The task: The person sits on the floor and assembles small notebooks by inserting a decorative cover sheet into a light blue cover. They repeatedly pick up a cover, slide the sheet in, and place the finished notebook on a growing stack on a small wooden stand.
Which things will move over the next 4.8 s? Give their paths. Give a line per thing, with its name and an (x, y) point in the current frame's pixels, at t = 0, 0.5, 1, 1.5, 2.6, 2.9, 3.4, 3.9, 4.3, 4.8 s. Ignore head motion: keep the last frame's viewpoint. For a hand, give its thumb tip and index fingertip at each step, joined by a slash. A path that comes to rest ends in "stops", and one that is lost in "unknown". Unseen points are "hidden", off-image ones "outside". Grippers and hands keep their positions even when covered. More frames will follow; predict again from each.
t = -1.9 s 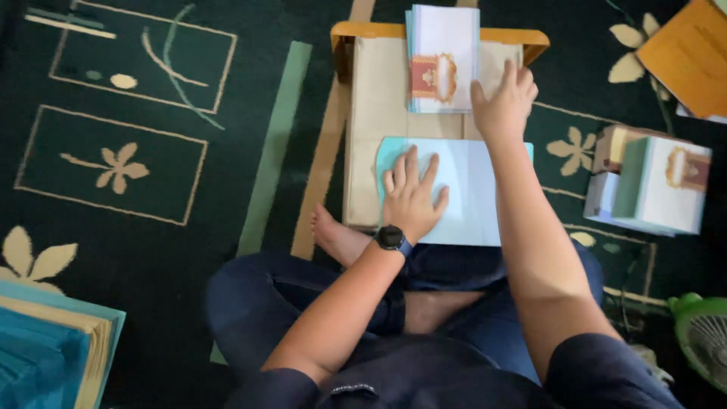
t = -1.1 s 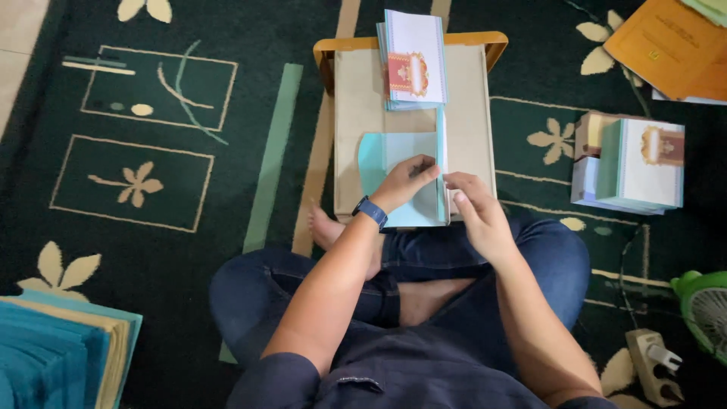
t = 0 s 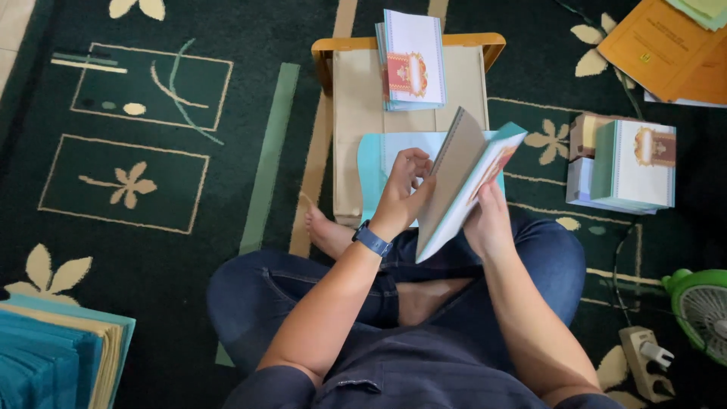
teal and white invitation card: (466, 182) (428, 203) (455, 233) (460, 98) (410, 42) stops
teal and white invitation card: (392, 159) (392, 159) (392, 159) (392, 159) (392, 159) (392, 159) (446, 166) (467, 177) (429, 170) (437, 179)
left hand: (436, 177)/(427, 158) (423, 174)/(421, 175) (412, 192)/(416, 152) (411, 140)/(413, 141) (433, 188)/(440, 171) (445, 226)/(442, 190) (453, 212)/(451, 205) (432, 190)/(439, 166) (423, 176)/(350, 126) (396, 164)/(391, 160)
right hand: (483, 182)/(473, 165) (444, 195)/(440, 197) (467, 210)/(450, 196) (447, 159)/(500, 126) (475, 193)/(499, 185) (495, 186)/(507, 179) (514, 181)/(494, 179) (472, 186)/(444, 180) (455, 195)/(433, 175) (448, 195)/(446, 178)

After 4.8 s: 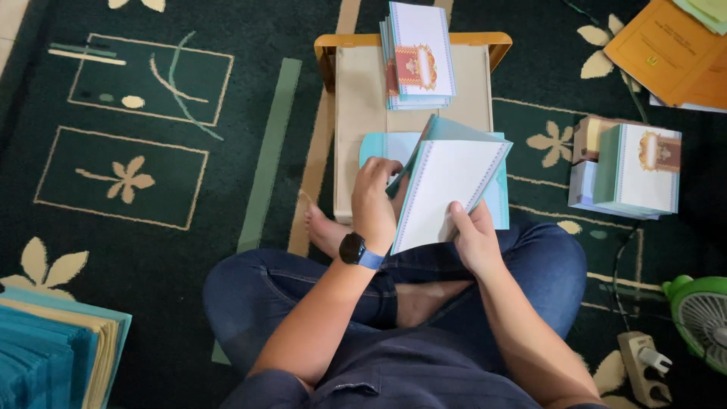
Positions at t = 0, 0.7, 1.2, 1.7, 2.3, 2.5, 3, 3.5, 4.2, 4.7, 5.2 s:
teal and white invitation card: (446, 187) (481, 184) (469, 182) (419, 186) (426, 176) (412, 157) (469, 175) (438, 38) (410, 37) stops
teal and white invitation card: (398, 150) (398, 150) (398, 150) (398, 150) (398, 150) (398, 150) (398, 150) (398, 150) (398, 150) (431, 219) (413, 190)
stack of unfolded light blue sheets: (434, 182) (434, 182) (434, 182) (434, 182) (434, 182) (434, 182) (434, 182) (434, 182) (434, 182) (405, 211) (432, 212)
left hand: (405, 172)/(401, 168) (423, 204)/(436, 189) (406, 185)/(433, 176) (421, 186)/(422, 167) (412, 192)/(410, 187) (415, 172)/(407, 177) (426, 188)/(425, 183) (418, 182)/(401, 159) (423, 181)/(420, 155) (398, 148)/(416, 162) (399, 176)/(403, 147)
right hand: (457, 204)/(454, 186) (501, 199)/(490, 186) (520, 203)/(488, 196) (456, 206)/(415, 215) (445, 205)/(471, 167) (455, 198)/(459, 197) (512, 168)/(529, 137) (451, 65)/(468, 51) (475, 186)/(507, 169) (435, 223)/(439, 184) (470, 220)/(478, 192)

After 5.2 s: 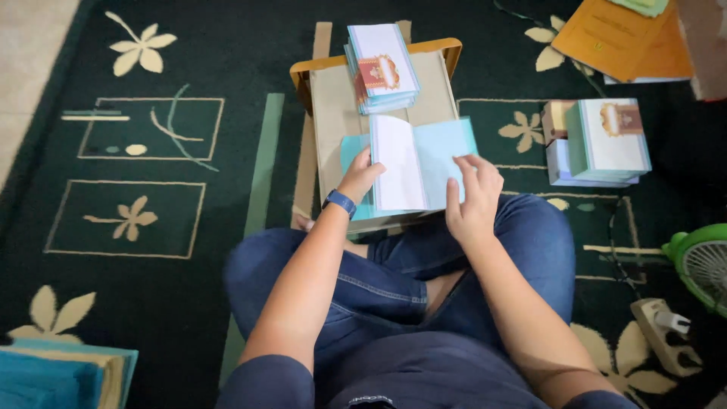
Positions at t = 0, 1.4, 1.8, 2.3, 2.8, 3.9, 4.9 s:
teal and white invitation card: (395, 162) (387, 120) (378, 104) (373, 108) (375, 53) stops
teal and white invitation card: (445, 157) (445, 157) (445, 157) (445, 157) (445, 157) (408, 156) (418, 164)
stack of unfolded light blue sheets: (411, 168) (416, 168) (416, 168) (416, 168) (416, 168) (394, 165) (413, 165)
left hand: (386, 169)/(386, 144) (368, 139)/(358, 131) (386, 147)/(400, 154) (387, 146)/(375, 138) (368, 151)/(367, 140) (409, 161)/(407, 159) (381, 142)/(335, 122)
right hand: (449, 182)/(452, 157) (455, 139)/(412, 144) (413, 175)/(415, 146) (429, 148)/(431, 135) (414, 78)/(430, 55) (463, 160)/(442, 143) (462, 157)/(443, 159)

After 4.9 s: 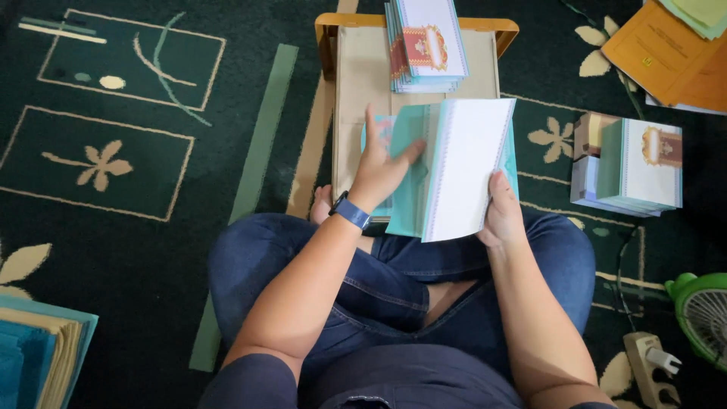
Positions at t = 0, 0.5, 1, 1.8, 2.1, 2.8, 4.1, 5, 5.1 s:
teal and white invitation card: (457, 168) (457, 167) (477, 161) (460, 202) (483, 110) (436, 26) (439, 132) (421, 159) (416, 152)
stack of folded invitation cards: (427, 42) (427, 42) (427, 42) (427, 42) (427, 42) (440, 37) (439, 133) (420, 158) (415, 152)
left hand: (425, 139)/(371, 105) (445, 151)/(434, 148) (463, 210)/(472, 138) (439, 199)/(456, 194) (434, 154)/(443, 143) (426, 22)/(399, 21) (413, 149)/(389, 116) (390, 155)/(403, 144) (345, 156)/(365, 140)
right hand: (503, 168)/(479, 166) (470, 177)/(477, 153) (455, 191)/(483, 145) (470, 188)/(471, 188) (478, 164)/(492, 139) (444, 54)/(483, 28) (444, 154)/(461, 123) (466, 150)/(453, 144) (480, 144)/(467, 140)

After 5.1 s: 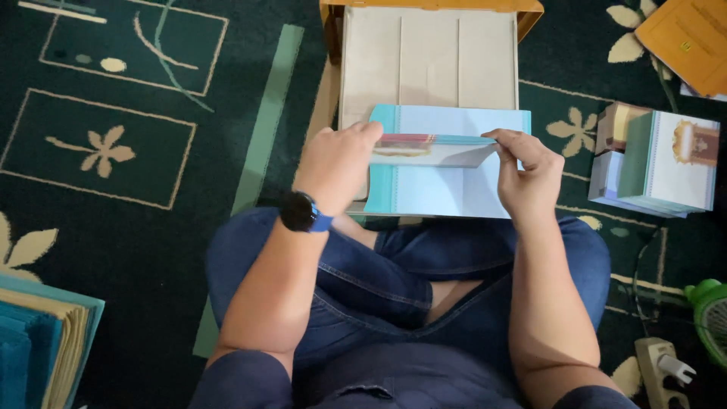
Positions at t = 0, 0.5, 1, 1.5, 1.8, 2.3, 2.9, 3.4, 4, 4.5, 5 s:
teal and white invitation card: (432, 152) (457, 157) (518, 121) (587, 231) outside (680, 153) (676, 149) (669, 146) (688, 144) stops
stack of folded invitation cards: (432, 149) (451, 152) (521, 120) (594, 226) outside (680, 153) (675, 149) (667, 147) (685, 146) stops
stack of unfolded light blue sheets: (449, 164) (449, 164) (449, 164) (449, 164) (449, 164) (449, 164) (449, 164) (449, 164) (422, 137) (443, 127) (447, 116)
teal and white invitation card: (449, 170) (449, 170) (449, 170) (449, 170) (449, 170) (449, 170) (449, 170) (449, 170) (421, 137) (444, 127) (448, 116)
left hand: (360, 151)/(381, 135) (435, 150)/(442, 136) (459, 153)/(449, 125) (546, 217)/(546, 209) outside (637, 177)/(636, 136) (633, 182)/(645, 142) (627, 179)/(643, 138) (372, 118)/(359, 94) (361, 124)/(331, 100) (365, 128)/(351, 111)
right hand: (501, 142)/(487, 137) (506, 140)/(510, 122) (499, 143)/(504, 148) (621, 291)/(638, 216) outside (696, 160)/(705, 145) (690, 161)/(706, 146) (685, 158)/(689, 139) (504, 163)/(515, 142) (526, 132)/(534, 121) (499, 150)/(510, 136)

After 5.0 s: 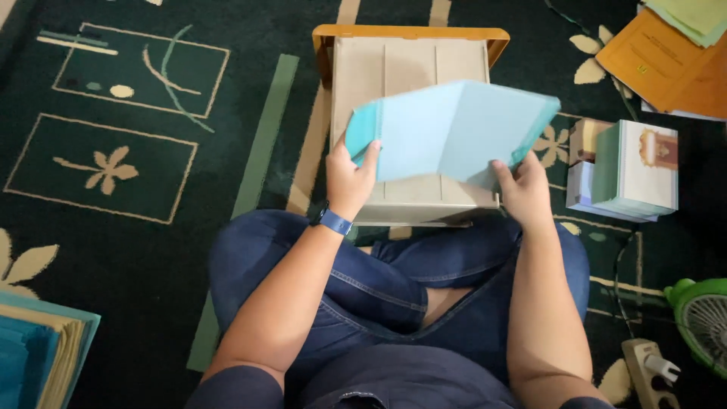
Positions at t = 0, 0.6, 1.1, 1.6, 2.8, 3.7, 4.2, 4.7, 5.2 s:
stack of unfolded light blue sheets: (449, 134) (431, 156) (441, 153) stops
teal and white invitation card: (449, 134) (432, 156) (413, 157) (420, 155) (443, 146) (449, 126) (443, 137) (428, 48) (419, 52)
teal and white invitation card: hidden hidden (468, 149) (468, 149) (468, 149) (468, 149) (468, 149) (468, 149) (436, 140)
left hand: (379, 144)/(366, 130) (433, 172)/(440, 158) (412, 158)/(424, 142) (415, 151)/(426, 142) (412, 127)/(414, 120) (453, 159)/(436, 114) (421, 137)/(421, 125) (448, 173)/(446, 143) (452, 157)/(450, 150)
right hand: (495, 163)/(504, 151) (489, 164)/(506, 135) (450, 184)/(438, 163) (447, 193)/(461, 168) (463, 162)/(479, 143) (461, 180)/(491, 138) (449, 171)/(455, 160) (450, 62)/(472, 35) (512, 141)/(497, 147)

